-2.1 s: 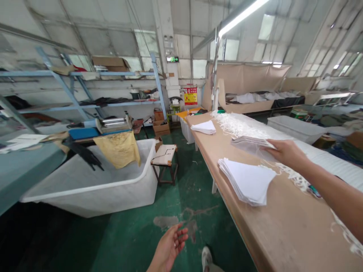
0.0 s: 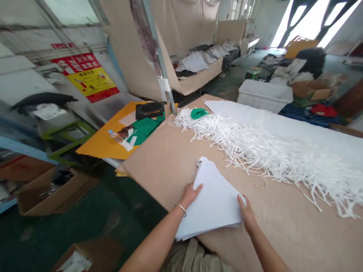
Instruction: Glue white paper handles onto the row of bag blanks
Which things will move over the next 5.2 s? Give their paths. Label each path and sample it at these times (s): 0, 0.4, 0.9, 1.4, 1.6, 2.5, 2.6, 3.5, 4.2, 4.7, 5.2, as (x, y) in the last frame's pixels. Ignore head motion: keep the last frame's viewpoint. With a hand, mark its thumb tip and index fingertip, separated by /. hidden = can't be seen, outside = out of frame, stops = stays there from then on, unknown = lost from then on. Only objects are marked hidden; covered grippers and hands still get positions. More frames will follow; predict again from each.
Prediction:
stack of white paper bag blanks: (213, 198) (197, 193) (213, 188) (217, 186) (206, 206) (204, 207) (208, 200) (201, 204) (199, 199) (202, 207) (204, 193)
left hand: (203, 185)/(199, 184) (196, 180)/(196, 179) (194, 187)/(201, 168) (202, 187)/(207, 170) (197, 201)/(205, 179) (193, 206)/(199, 181) (199, 206)/(203, 182) (193, 211)/(201, 182) (199, 217)/(207, 188) (196, 214)/(205, 188) (188, 195)/(191, 175)
right hand: (239, 196)/(236, 193) (221, 204)/(216, 206) (227, 224)/(238, 197) (227, 209)/(234, 191) (221, 221)/(233, 198) (213, 230)/(228, 204) (211, 220)/(226, 200) (228, 193)/(217, 199) (217, 185)/(209, 174) (216, 224)/(227, 199) (214, 218)/(225, 200)

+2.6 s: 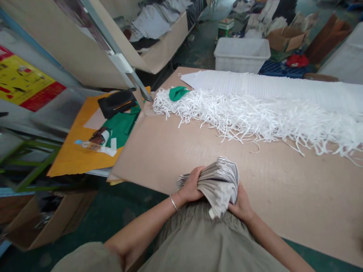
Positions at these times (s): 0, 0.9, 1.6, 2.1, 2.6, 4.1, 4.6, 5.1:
stack of white paper bag blanks: (214, 184) (210, 192) (208, 191) (211, 193) (208, 179) (218, 163) (214, 172) (218, 181)
left hand: (207, 192)/(205, 169) (203, 200)/(204, 171) (211, 205)/(212, 177) (208, 202)/(210, 176) (193, 186)/(191, 166) (203, 173)/(197, 152) (200, 174)/(197, 153) (198, 171)/(198, 156)
right hand: (222, 200)/(231, 178) (233, 174)/(223, 181) (223, 174)/(211, 163) (226, 200)/(231, 177) (223, 196)/(230, 178) unknown

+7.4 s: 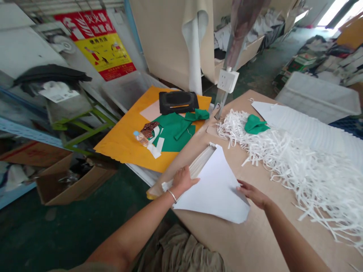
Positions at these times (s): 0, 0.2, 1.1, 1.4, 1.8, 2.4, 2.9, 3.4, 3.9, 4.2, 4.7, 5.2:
stack of white paper bag blanks: (211, 185) (213, 189) (207, 183) (205, 171) (204, 172) (202, 172) (205, 174) (210, 179) (215, 183) (212, 181) stops
left hand: (198, 180)/(189, 171) (198, 181)/(189, 172) (195, 172)/(195, 170) (193, 162)/(192, 160) (191, 162)/(191, 162) (189, 158)/(188, 163) (197, 171)/(201, 162) (219, 197)/(223, 183) (184, 166)/(187, 158) (182, 167)/(185, 159) stops
right hand: (237, 187)/(233, 181) (219, 153)/(216, 158) (212, 151)/(212, 153) (210, 143)/(209, 143) (210, 143)/(212, 139) (189, 164)/(194, 154) (202, 177)/(204, 163) (234, 204)/(240, 191) (186, 161)/(187, 151) (185, 163)/(186, 154) (187, 162)/(190, 153) (186, 161)/(189, 152)

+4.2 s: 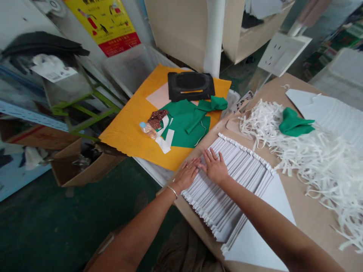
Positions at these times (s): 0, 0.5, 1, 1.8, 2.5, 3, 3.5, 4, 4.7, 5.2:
stack of white paper bag blanks: (235, 195) (235, 193) (236, 193) (242, 200) (249, 206) (250, 207) (256, 212) stops
right hand: (202, 168)/(203, 156) (204, 166)/(207, 154) (203, 164)/(205, 152) (210, 187)/(213, 170) (204, 183)/(207, 168) (207, 185)/(210, 169) (215, 193)/(220, 175) (219, 192)/(223, 176) unknown

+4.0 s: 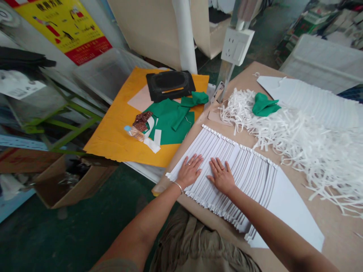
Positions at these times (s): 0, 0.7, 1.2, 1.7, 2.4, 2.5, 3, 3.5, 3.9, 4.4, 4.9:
stack of white paper bag blanks: (241, 184) (240, 182) (241, 183) (242, 183) (244, 184) (245, 185) (245, 185) (246, 186) (247, 186) stops
left hand: (201, 170)/(203, 159) (201, 170)/(206, 161) (211, 177)/(216, 167) (215, 180)/(220, 170) (217, 183)/(223, 174) (217, 183)/(223, 174) (217, 183)/(223, 174) (222, 189)/(228, 179) (222, 189)/(229, 181) (227, 195)/(234, 186) (230, 196)/(237, 187)

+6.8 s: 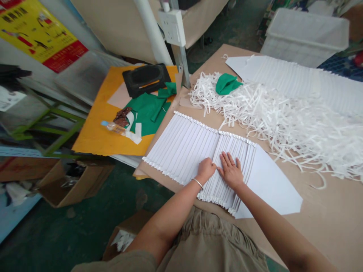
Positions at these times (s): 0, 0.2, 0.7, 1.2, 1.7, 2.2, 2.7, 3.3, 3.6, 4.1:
stack of white paper bag blanks: (220, 163) (220, 165) (213, 162) (213, 161) (213, 159) (216, 161) (220, 164) stops
left hand: (212, 164)/(212, 166) (212, 164)/(210, 165) (203, 169)/(209, 162) (206, 170)/(211, 161) (206, 169)/(212, 161) (206, 169)/(213, 161) (211, 172)/(216, 162) (213, 172)/(216, 162) (215, 173)/(220, 165) (216, 173)/(220, 165)
right hand: (219, 168)/(221, 155) (219, 168)/(220, 155) (215, 168)/(216, 155) (212, 168)/(213, 155) (213, 170)/(213, 157) (229, 177)/(229, 164) (221, 172)/(220, 158) (218, 168)/(218, 155) unknown

